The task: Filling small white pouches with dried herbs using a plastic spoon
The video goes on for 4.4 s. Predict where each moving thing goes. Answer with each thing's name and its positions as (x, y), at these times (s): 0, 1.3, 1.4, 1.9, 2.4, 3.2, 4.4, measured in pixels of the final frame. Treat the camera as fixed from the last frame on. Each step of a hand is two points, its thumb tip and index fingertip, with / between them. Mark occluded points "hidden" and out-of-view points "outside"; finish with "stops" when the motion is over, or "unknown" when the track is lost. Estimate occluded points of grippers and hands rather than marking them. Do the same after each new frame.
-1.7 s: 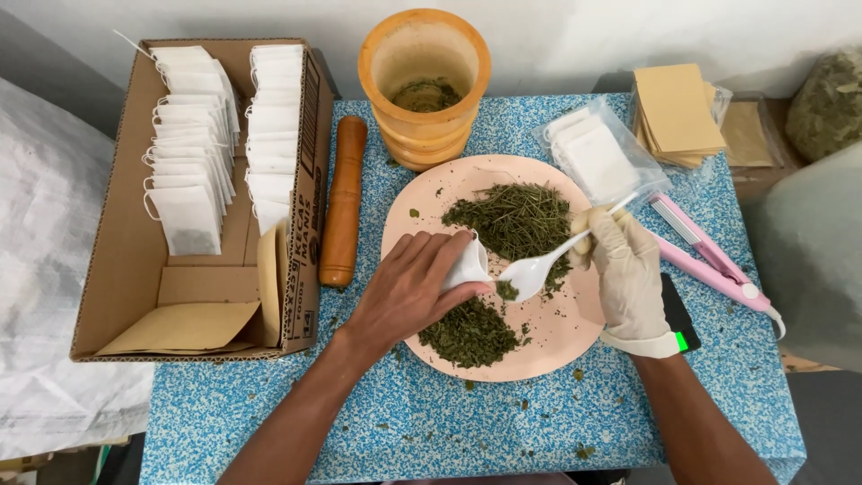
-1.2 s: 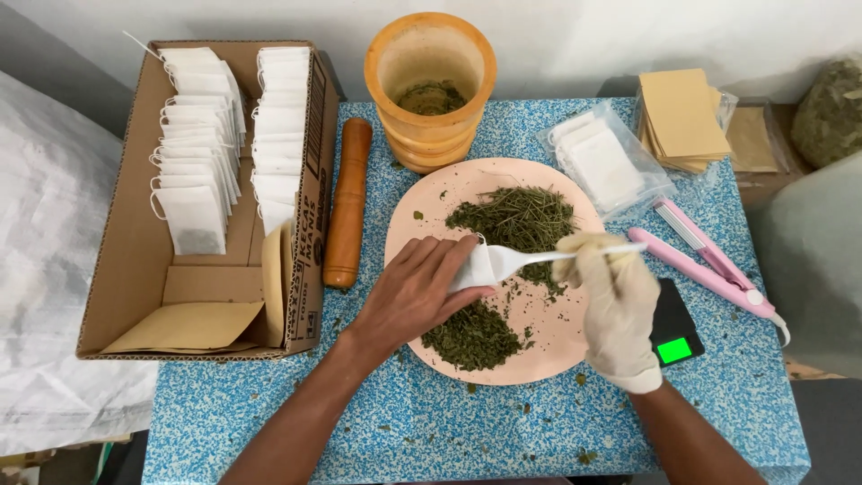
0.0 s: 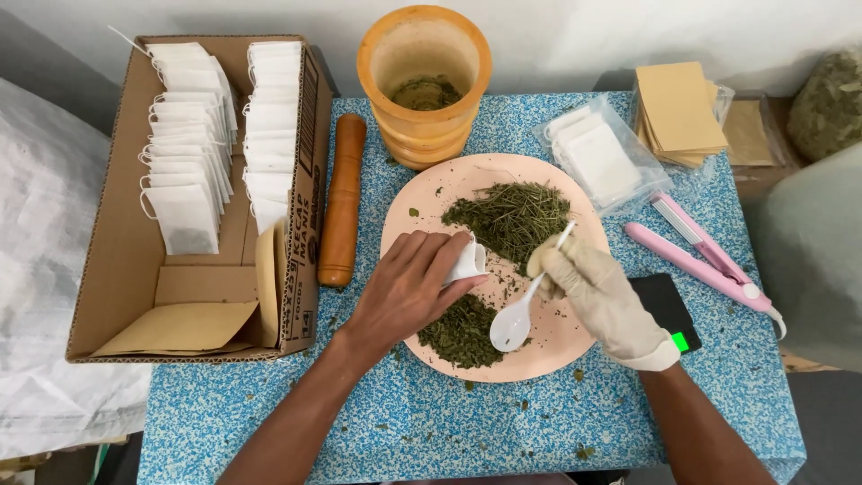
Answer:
white plastic spoon: (527, 298) (534, 283) (536, 282) (538, 272) (563, 237) (561, 252) (540, 261)
right hand: (548, 245)/(528, 274) (549, 232)/(537, 262) (551, 231)/(537, 257) (566, 219)/(542, 245) (619, 199)/(593, 218) (613, 225)/(579, 237) (579, 212)/(548, 234)

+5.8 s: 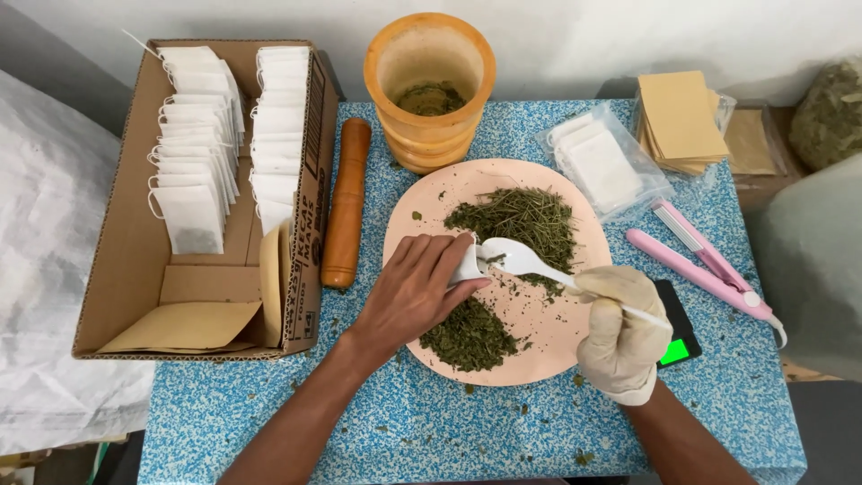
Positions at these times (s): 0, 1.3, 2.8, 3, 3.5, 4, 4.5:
white plastic spoon: (559, 276) (526, 277) (527, 277) (541, 268) (548, 246) (561, 267) (521, 294)
right hand: (599, 308)/(577, 279) (557, 251)/(532, 260) (558, 239)/(535, 257) (580, 227)/(552, 247) (602, 227)/(569, 235) (606, 289)/(581, 268) (539, 354)/(531, 314)

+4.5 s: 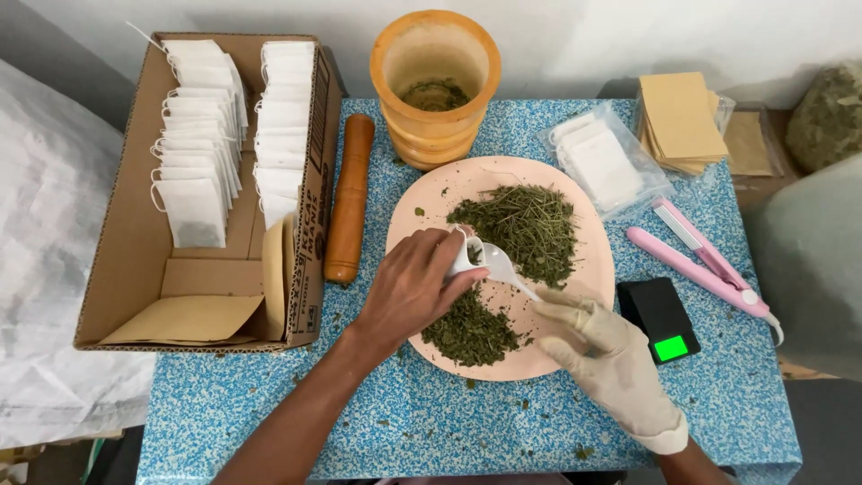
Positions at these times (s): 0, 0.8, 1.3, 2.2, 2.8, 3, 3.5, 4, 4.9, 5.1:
small white pouch with herbs: (465, 256) (485, 255) (498, 264) (496, 254) (494, 254) (496, 250) (485, 249) (485, 248) (495, 245) (494, 254)
left hand: (484, 275)/(462, 240) (463, 254)/(473, 245) (477, 267)/(478, 265) (476, 258)/(476, 263) (481, 265)/(471, 268) (490, 275)/(480, 272) (481, 271)/(460, 266) (483, 272)/(462, 266) (478, 267)/(476, 266) (478, 264)/(475, 266)
right hand: (541, 346)/(532, 307) (516, 240)/(510, 229) (499, 259)/(500, 250) (470, 270)/(475, 248) (469, 259)/(469, 248) (471, 260)/(471, 249) (479, 264)/(484, 254) (482, 268)/(487, 257) (477, 266)/(490, 247) (476, 260)/(488, 245)

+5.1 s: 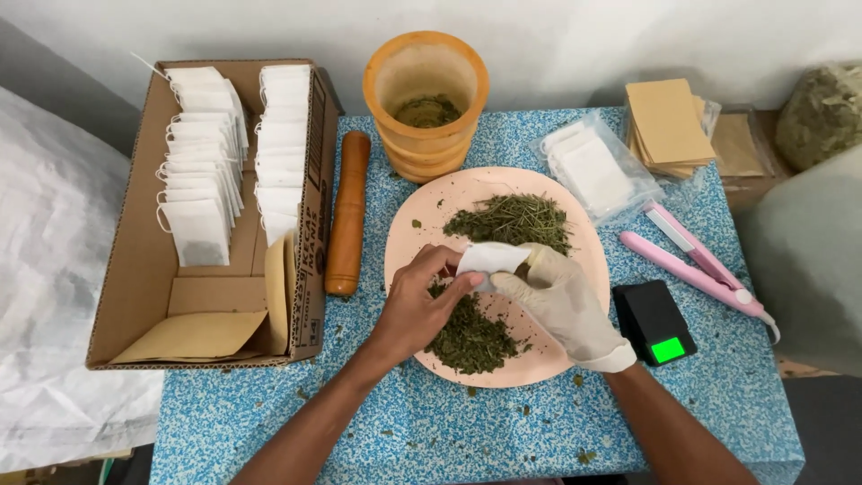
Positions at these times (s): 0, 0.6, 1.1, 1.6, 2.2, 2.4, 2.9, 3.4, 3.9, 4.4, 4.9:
small white pouch with herbs: (490, 263) (485, 259) (492, 285) (494, 280) (496, 274) (492, 275) (492, 272) (490, 271) (505, 269) (672, 298) (667, 307)
left hand: (476, 273)/(473, 275) (475, 275)/(478, 273) (485, 287)/(476, 286) (481, 285)/(481, 283) (484, 290)/(490, 283) (489, 298)/(485, 288) (486, 293)/(481, 292) (481, 288)/(484, 271) (493, 294)/(489, 261) (490, 287)/(492, 262) (491, 284)/(493, 266)
right hand: (473, 269)/(485, 254) (482, 270)/(486, 262) (492, 270)/(495, 256) (505, 258)/(502, 255) (518, 248)/(519, 239) (511, 252)/(508, 243) (512, 255)/(511, 249) (512, 252)/(512, 246) (531, 243)/(528, 238) (700, 278)/(698, 289) (718, 307)/(757, 324)

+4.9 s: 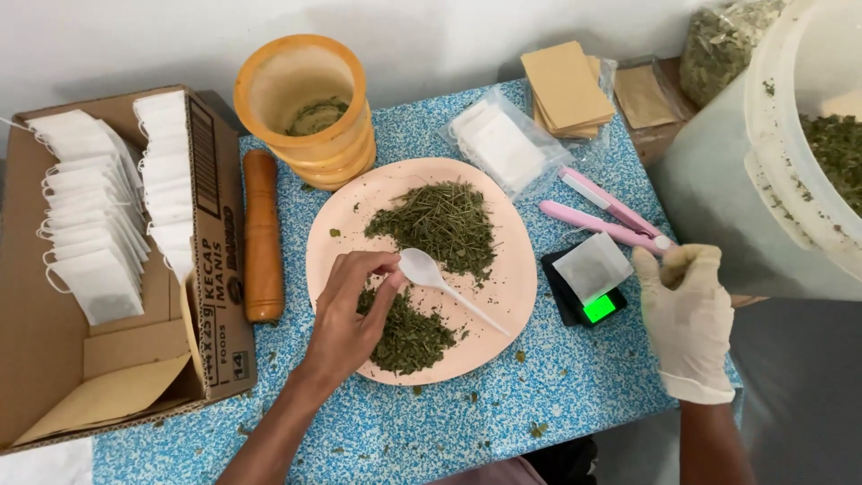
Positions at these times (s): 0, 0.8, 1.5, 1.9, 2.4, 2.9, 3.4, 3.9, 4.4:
small white pouch with herbs: (593, 267) (596, 261) (397, 242) (181, 227) (88, 284) (111, 280) (108, 272) (94, 280) (94, 280)
left hand: (398, 281)/(401, 262) (396, 280)/(399, 260) (389, 270)/(379, 237) (160, 237)/(147, 223) (85, 316)/(24, 218) (114, 308)/(73, 223) (113, 302)/(61, 224) (202, 246)/(159, 200) (494, 192)/(484, 183)
right hand: (637, 257)/(674, 266) (633, 258)/(665, 247) (431, 239)/(430, 222) (188, 221)/(180, 210) (91, 262)/(103, 256) (107, 278)/(120, 267) (110, 257)/(109, 240) (222, 226)/(210, 198) (519, 206)/(521, 196)

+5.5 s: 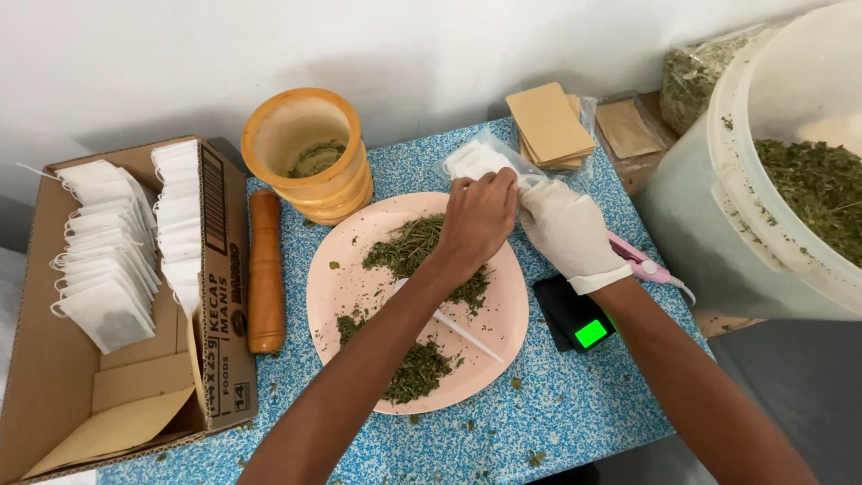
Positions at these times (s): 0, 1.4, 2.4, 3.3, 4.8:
empty small white pouch: hidden (383, 257) (374, 282) (392, 286) (388, 302)
left hand: (515, 186)/(515, 190) (387, 282)/(381, 272) (397, 298)/(395, 301) (339, 270)/(346, 296) (389, 302)/(388, 268)
right hand: (523, 203)/(526, 201) (390, 291)/(392, 280) (405, 292)/(421, 299) (401, 285)/(406, 285) (410, 296)/(403, 270)

